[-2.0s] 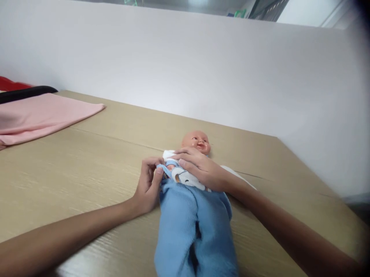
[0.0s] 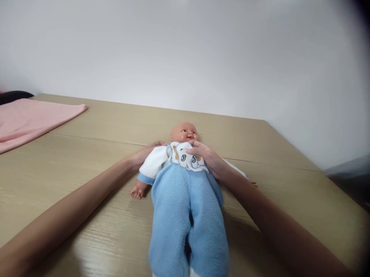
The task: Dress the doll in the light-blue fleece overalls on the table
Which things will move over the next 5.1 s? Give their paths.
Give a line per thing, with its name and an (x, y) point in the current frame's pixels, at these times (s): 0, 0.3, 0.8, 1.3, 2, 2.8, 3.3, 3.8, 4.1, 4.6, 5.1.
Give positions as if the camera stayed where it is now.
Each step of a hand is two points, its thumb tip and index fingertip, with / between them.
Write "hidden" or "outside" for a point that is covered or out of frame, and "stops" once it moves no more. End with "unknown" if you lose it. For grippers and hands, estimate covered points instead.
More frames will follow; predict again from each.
baby doll in white shirt: (186, 169) (187, 170) (187, 171) (186, 175) (188, 180) (187, 179) (187, 178) (188, 180) (187, 181) (192, 182) (192, 181)
light-blue fleece overalls: (188, 194) (189, 194) (189, 195) (188, 196) (189, 198) (187, 197) (189, 195) (189, 198) (188, 197) (191, 201) (192, 198)
left hand: (171, 145)/(168, 149) (170, 153)/(163, 150) (165, 156)/(163, 153) (210, 162)/(207, 156) (223, 167)/(220, 167) (214, 156)/(208, 157) (206, 151)/(204, 149) (200, 154)/(207, 150) (199, 155)/(206, 152) (197, 159)/(197, 154) (166, 174)/(161, 177)
right hand: (183, 152)/(181, 147) (185, 154)/(185, 152) (199, 157)/(200, 154) (241, 189)/(244, 173) (204, 174)/(213, 164) unknown

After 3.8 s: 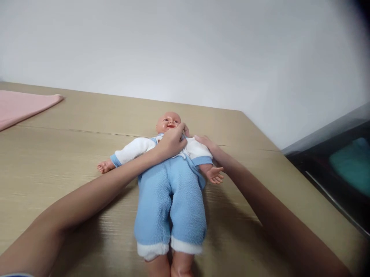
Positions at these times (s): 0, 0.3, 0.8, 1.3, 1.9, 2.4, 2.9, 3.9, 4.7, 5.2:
left hand: (181, 140)/(187, 136) (180, 141)/(186, 137) (176, 142)/(176, 138) (148, 158)/(144, 162) (143, 157)/(138, 163) (145, 155)/(145, 156) (144, 155)/(141, 162) (142, 171)/(143, 161) (140, 273)/(135, 238) outside/(145, 254)
right hand: (191, 135)/(188, 137) (210, 163)/(204, 151) (206, 164)/(200, 154) (201, 153)/(203, 161) (195, 155)/(195, 160) (196, 152)/(194, 157) (194, 154)/(197, 162) (199, 188)/(196, 180) (150, 275)/(154, 238) (218, 227)/(216, 197)

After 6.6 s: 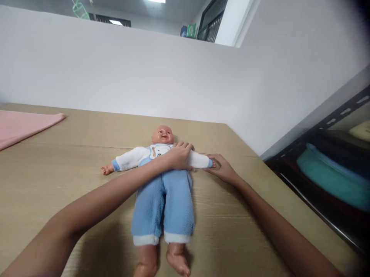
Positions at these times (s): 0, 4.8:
baby doll in white shirt: (163, 167) (132, 154)
light-blue fleece overalls: (164, 185) (120, 174)
right hand: (203, 168)/(207, 159) (146, 169)/(147, 168)

